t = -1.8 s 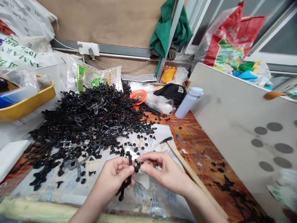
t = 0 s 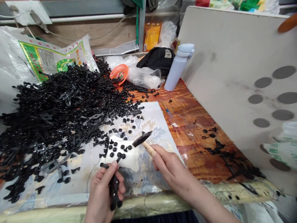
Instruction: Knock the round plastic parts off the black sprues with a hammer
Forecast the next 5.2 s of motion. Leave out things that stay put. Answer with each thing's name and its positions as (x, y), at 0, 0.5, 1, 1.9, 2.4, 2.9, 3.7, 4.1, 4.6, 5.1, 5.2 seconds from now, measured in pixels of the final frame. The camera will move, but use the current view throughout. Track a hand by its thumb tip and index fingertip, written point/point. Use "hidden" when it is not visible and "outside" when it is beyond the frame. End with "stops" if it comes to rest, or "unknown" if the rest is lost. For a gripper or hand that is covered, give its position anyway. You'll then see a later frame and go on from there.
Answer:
wooden-handled hammer: (157, 157) (159, 159) (147, 159) (166, 144) (168, 142) (169, 142) (143, 156) (129, 159) (128, 153) (158, 134) (164, 132)
black plastic branched sprue: (114, 181) (117, 181) (116, 183) (110, 180) (106, 172) (106, 174) (107, 170) (104, 171) (103, 169) stops
left hand: (120, 161)/(118, 173) (122, 160)/(120, 172) (122, 161)/(119, 173) (114, 162)/(114, 173) (113, 162)/(108, 176) (111, 166)/(104, 180) (112, 164)/(105, 176) (110, 164)/(98, 177) (109, 163)/(100, 173) (107, 161)/(103, 174) (107, 161)/(104, 174)
right hand: (153, 154)/(155, 165) (155, 156)/(155, 167) (148, 165)/(134, 148) (162, 143)/(156, 135) (166, 141)/(163, 136) (166, 141)/(162, 135) (144, 156)/(133, 145) (132, 159)/(117, 146) (130, 157)/(116, 146) (151, 132)/(147, 125) (158, 130)/(157, 123)

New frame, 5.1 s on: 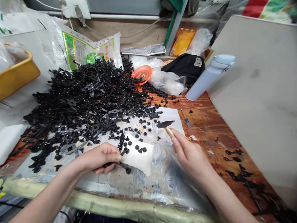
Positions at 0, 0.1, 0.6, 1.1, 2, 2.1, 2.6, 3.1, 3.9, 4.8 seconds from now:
wooden-handled hammer: (177, 142) (182, 141) (185, 151) (185, 151) (185, 151) (185, 151) (184, 148) (182, 144) (174, 157) (165, 162)
black plastic branched sprue: (118, 163) (118, 163) (124, 153) (130, 190) (126, 182) (125, 180) (131, 177) (134, 175) (134, 176) (132, 177)
left hand: (123, 157)/(118, 168) (124, 157)/(119, 168) (118, 144)/(120, 139) (143, 197)/(130, 211) (131, 165)/(129, 181) (131, 164)/(128, 179) (136, 158)/(133, 172) (139, 161)/(134, 173) (139, 161)/(133, 175) (137, 161)/(131, 175)
right hand: (172, 139)/(166, 130) (177, 138)/(175, 131) (143, 169)/(142, 158) (143, 190)/(141, 186) (140, 161)/(136, 161) (141, 160)/(138, 158) (176, 139)/(175, 138) (178, 138)/(176, 135) (172, 155)/(162, 145) (163, 163)/(154, 148)

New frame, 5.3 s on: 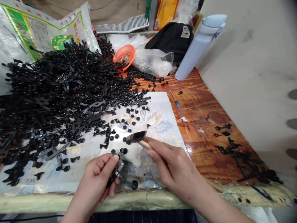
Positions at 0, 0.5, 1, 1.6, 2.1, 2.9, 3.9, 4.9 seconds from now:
wooden-handled hammer: (154, 150) (149, 155) (147, 160) (148, 142) (143, 155) (132, 144) (151, 143) (152, 148)
black plastic branched sprue: (118, 172) (119, 172) (120, 172) (119, 172) (118, 187) (97, 168) (107, 162) (108, 162)
left hand: (121, 155)/(119, 170) (123, 155)/(117, 171) (124, 155)/(118, 169) (125, 157)/(116, 172) (107, 204)/(117, 167) (104, 157)/(105, 164) (114, 152)/(114, 156) (115, 152)/(114, 154)
right hand: (151, 151)/(141, 142) (150, 159)/(138, 146) (145, 162)/(134, 147) (136, 146)/(136, 150) (124, 163)/(132, 165) (123, 142)/(123, 148) (143, 141)/(143, 148) (146, 148)/(139, 148)

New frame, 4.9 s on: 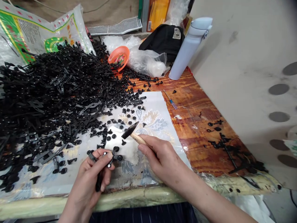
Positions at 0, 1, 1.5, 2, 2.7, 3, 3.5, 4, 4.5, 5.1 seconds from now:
wooden-handled hammer: (147, 146) (146, 147) (146, 150) (140, 153) (146, 140) (131, 148) (127, 146) (127, 146) (136, 154) (133, 159)
left hand: (112, 152)/(111, 154) (111, 153)/(109, 156) (113, 153)/(111, 156) (113, 152)/(111, 156) (111, 152)/(109, 158) (113, 153)/(109, 158) stops
right hand: (142, 146)/(135, 146) (142, 149)/(133, 139) (143, 151)/(134, 144) (136, 154)/(126, 146) (140, 141)/(132, 132) (126, 152)/(125, 153) (121, 152)/(117, 150) (121, 152)/(117, 151) (134, 156)/(124, 145) (131, 157)/(122, 147)

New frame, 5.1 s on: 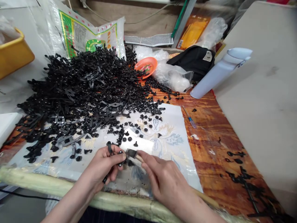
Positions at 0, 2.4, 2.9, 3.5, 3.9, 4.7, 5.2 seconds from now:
wooden-handled hammer: (150, 165) (193, 145) stops
black plastic branched sprue: hidden (128, 130) (140, 182) (123, 190) (118, 173) (114, 171) (113, 171)
right hand: (150, 164)/(140, 151) (128, 126)/(136, 128) (142, 173)/(145, 168) (134, 161)/(132, 164) (145, 132)/(143, 136) (126, 156)/(125, 161) (140, 133)/(137, 136)

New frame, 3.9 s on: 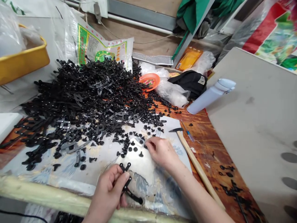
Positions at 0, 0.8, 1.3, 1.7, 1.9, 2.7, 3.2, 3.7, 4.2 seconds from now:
wooden-handled hammer: (192, 156) (192, 156) (192, 156) (192, 156) (189, 151) (181, 173) (180, 175) (174, 174) (175, 176)
black plastic branched sprue: (126, 184) (123, 181) (122, 181) (125, 181) (126, 184) (138, 185) (140, 185) stops
left hand: (130, 170)/(124, 181) (127, 167)/(122, 177) (127, 167)/(124, 179) (129, 166)/(123, 179) (131, 168)/(126, 182) (144, 168)/(137, 181) (147, 170)/(138, 181) stops
right hand: (149, 143)/(147, 146) (134, 166)/(133, 171) (146, 143)/(142, 146) (151, 158)/(150, 157) (177, 142)/(182, 139) (177, 173)/(178, 182) (179, 174)/(172, 177) (176, 177)/(165, 163) (177, 178)/(165, 164)

